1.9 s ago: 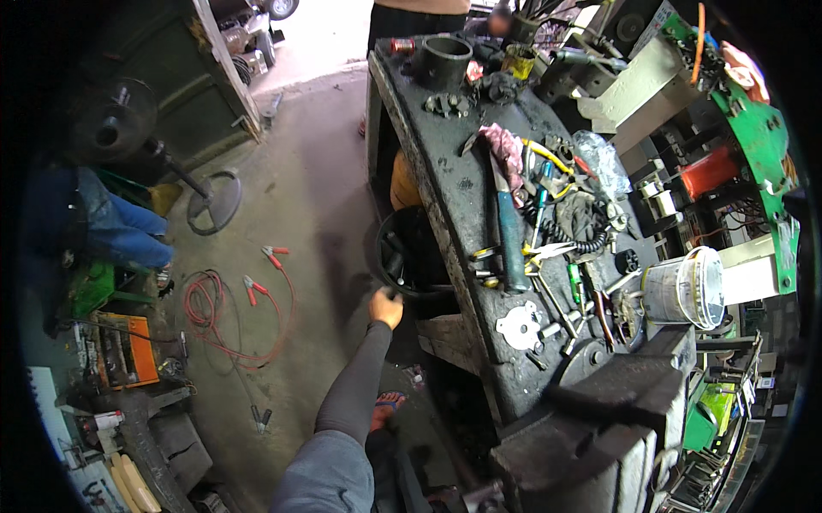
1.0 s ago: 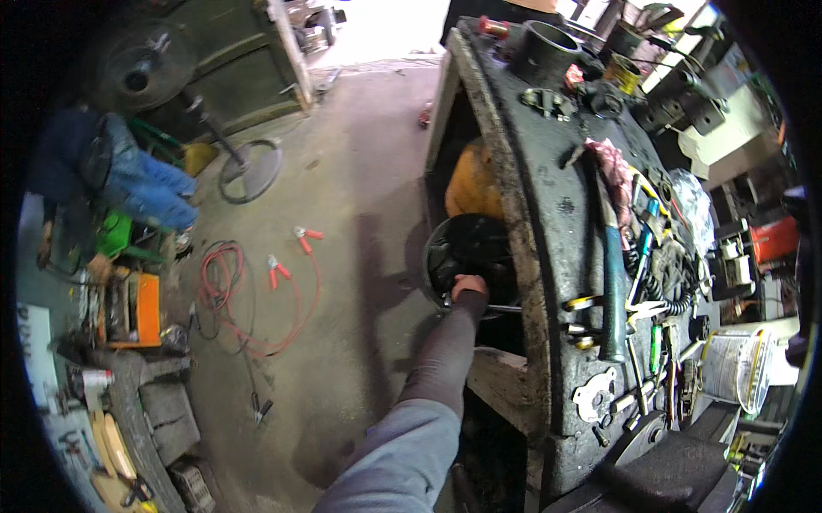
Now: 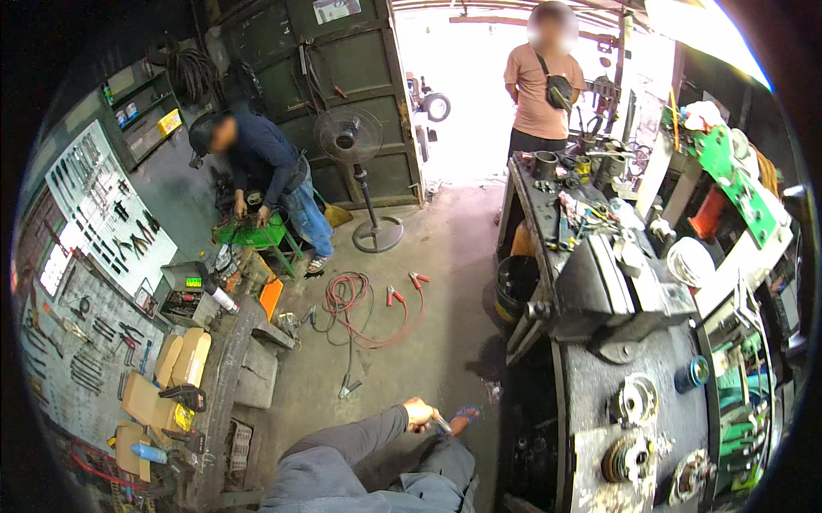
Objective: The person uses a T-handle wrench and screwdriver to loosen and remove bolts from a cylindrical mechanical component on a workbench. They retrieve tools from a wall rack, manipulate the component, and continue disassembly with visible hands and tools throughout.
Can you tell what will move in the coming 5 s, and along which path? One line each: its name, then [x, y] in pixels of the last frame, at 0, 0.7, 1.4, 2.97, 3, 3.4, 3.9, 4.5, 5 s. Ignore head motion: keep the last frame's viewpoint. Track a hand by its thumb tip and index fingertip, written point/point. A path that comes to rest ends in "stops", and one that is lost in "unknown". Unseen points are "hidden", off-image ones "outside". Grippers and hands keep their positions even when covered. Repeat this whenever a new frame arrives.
ball-peen hammer: [437, 419] outside hidden outside outside outside outside hidden hidden
left hand: [437, 415]/[437, 420] outside unknown

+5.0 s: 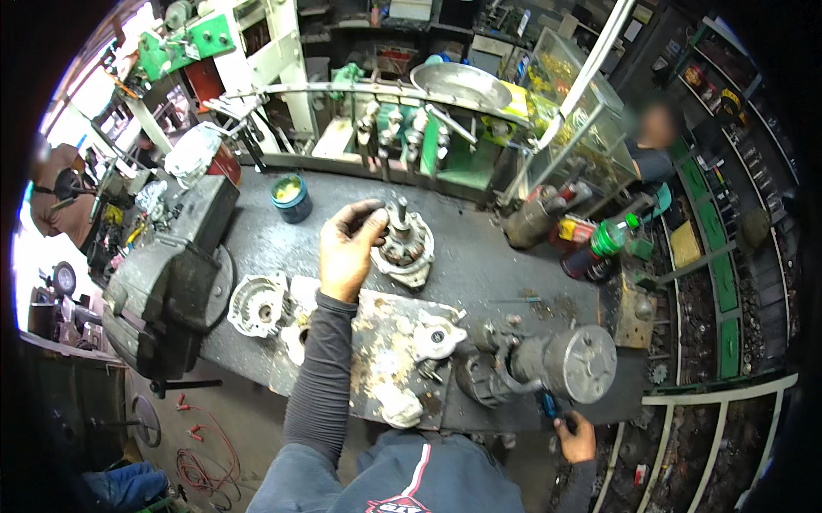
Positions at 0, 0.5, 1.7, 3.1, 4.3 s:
silver offset ring wrench: hidden hidden [495, 336] [478, 322] [502, 320]
left hand: [383, 216]/[382, 207] [380, 179]/[379, 174] [496, 344]/[474, 338] [491, 326]/[491, 288] [529, 353]/[531, 322]
right hand: [559, 423]/[566, 417] [538, 433]/[545, 425] [550, 406]/[554, 398] [536, 369]/[550, 313] [452, 223]/[459, 231]

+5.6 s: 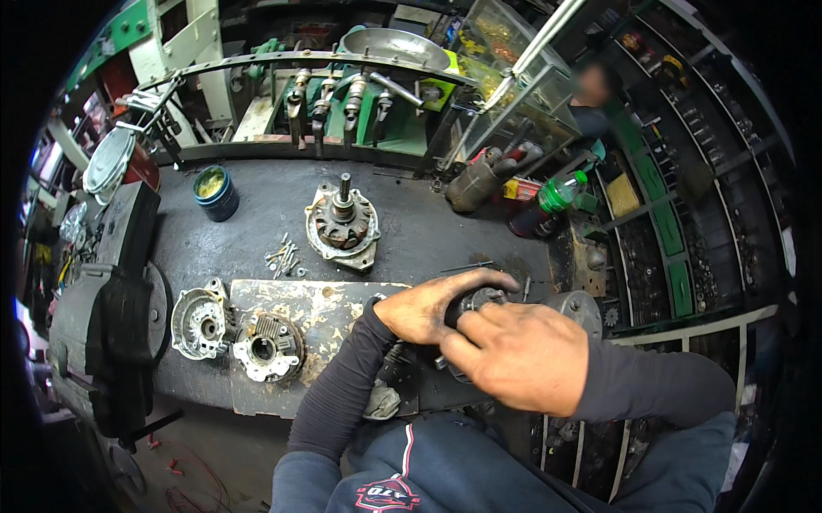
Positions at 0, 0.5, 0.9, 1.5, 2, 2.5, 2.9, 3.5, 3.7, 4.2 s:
dark cylindrical starter motor: [533, 323] [505, 330] [510, 332] [487, 332] [511, 335] [511, 331] [514, 331] [494, 331] [513, 332] [514, 328]
silver offset ring wrench: hidden [509, 292] [502, 264] [496, 267] [491, 270] [509, 272] [512, 264] [511, 268] [511, 269] [498, 328]
left hand: [478, 348]/[510, 294] [486, 342]/[506, 279] [492, 341]/[507, 277] [490, 346]/[512, 285] [489, 344]/[505, 282] [492, 343]/[511, 283] [496, 343]/[510, 283] [497, 342]/[516, 285] [499, 344]/[515, 286] [496, 348]/[518, 296]
right hand: [479, 371]/[477, 351] [504, 317]/[512, 294] [483, 250]/[502, 267] [503, 373]/[504, 358] [476, 261]/[492, 264] [496, 274]/[523, 269] [493, 243]/[507, 261] [505, 361]/[513, 347] [490, 259]/[508, 255] [484, 385]/[485, 369]

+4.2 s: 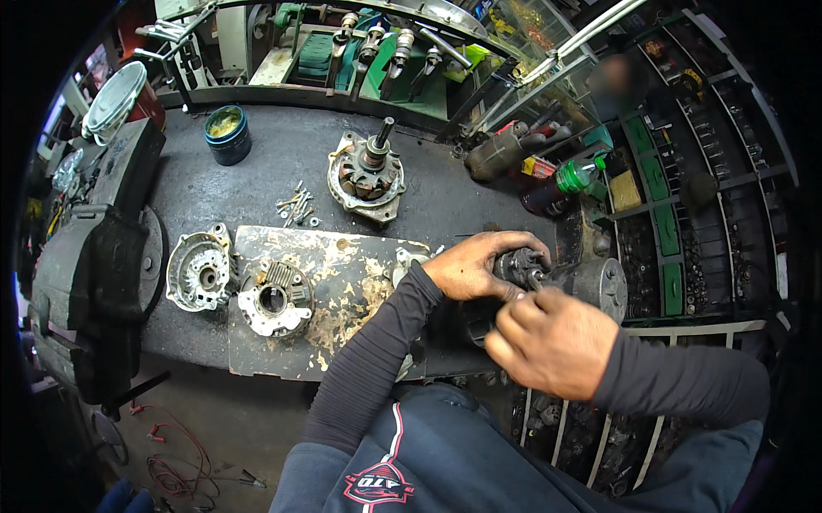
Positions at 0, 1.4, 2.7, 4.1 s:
silver offset ring wrench: [534, 289] [556, 224] [558, 228] [539, 289]
right hand: [517, 345]/[520, 329] [536, 194]/[538, 215] [557, 222]/[565, 220] [528, 342]/[518, 333]

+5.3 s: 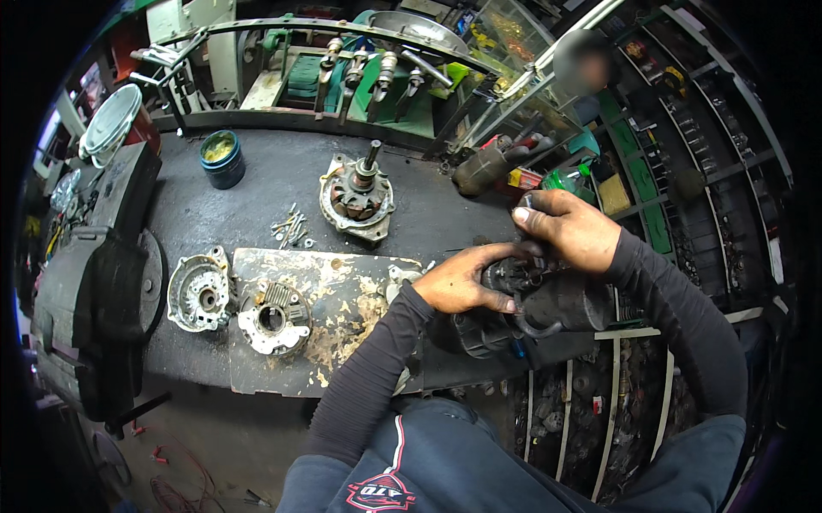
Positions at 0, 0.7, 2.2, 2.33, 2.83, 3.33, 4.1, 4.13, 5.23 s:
dark cylindrical starter motor: [529, 304] [500, 325] [528, 304] [527, 303] [529, 301] [522, 303] [524, 307] [523, 306] [510, 297]
silver offset ring wrench: [532, 224] hidden [532, 239] [527, 241] [552, 293] [523, 246] [519, 249] [517, 248] hidden
left hand: [513, 311]/[531, 253] [502, 303]/[523, 265] [512, 310]/[526, 254] [510, 311]/[525, 255] [507, 311]/[526, 266] [505, 310]/[513, 256] stops
right hand: [513, 210]/[521, 222] [492, 322]/[493, 305] [517, 210]/[520, 230] [498, 211]/[508, 230] [538, 369]/[542, 352] [487, 205]/[500, 221] [488, 212]/[502, 232] [487, 211]/[501, 231] [530, 335]/[537, 320]

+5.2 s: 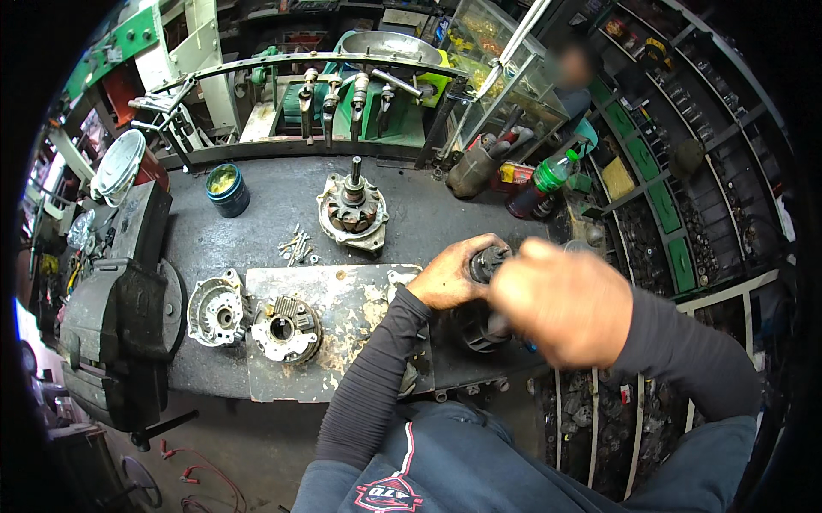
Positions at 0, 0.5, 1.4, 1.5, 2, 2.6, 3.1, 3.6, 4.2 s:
dark cylindrical starter motor: [503, 289] [523, 292] [535, 283] [533, 280] [524, 288] [527, 292] [534, 292] stops
silver offset ring wrench: hidden [507, 230] [523, 301] [534, 310] [548, 329] [539, 377] [501, 358] [560, 340] [505, 359]
left hand: [501, 298]/[506, 250] [502, 299]/[501, 240] [505, 312]/[498, 277] [517, 320]/[501, 288] [516, 333]/[505, 310] [509, 350]/[510, 314] stops
right hand: [513, 318]/[518, 303] [469, 193]/[486, 213] [545, 352]/[529, 331] [555, 351]/[540, 334] [550, 343]/[556, 325] [545, 376]/[523, 373] [516, 354]/[493, 345] [572, 345]/[550, 360] [517, 357]/[497, 354]

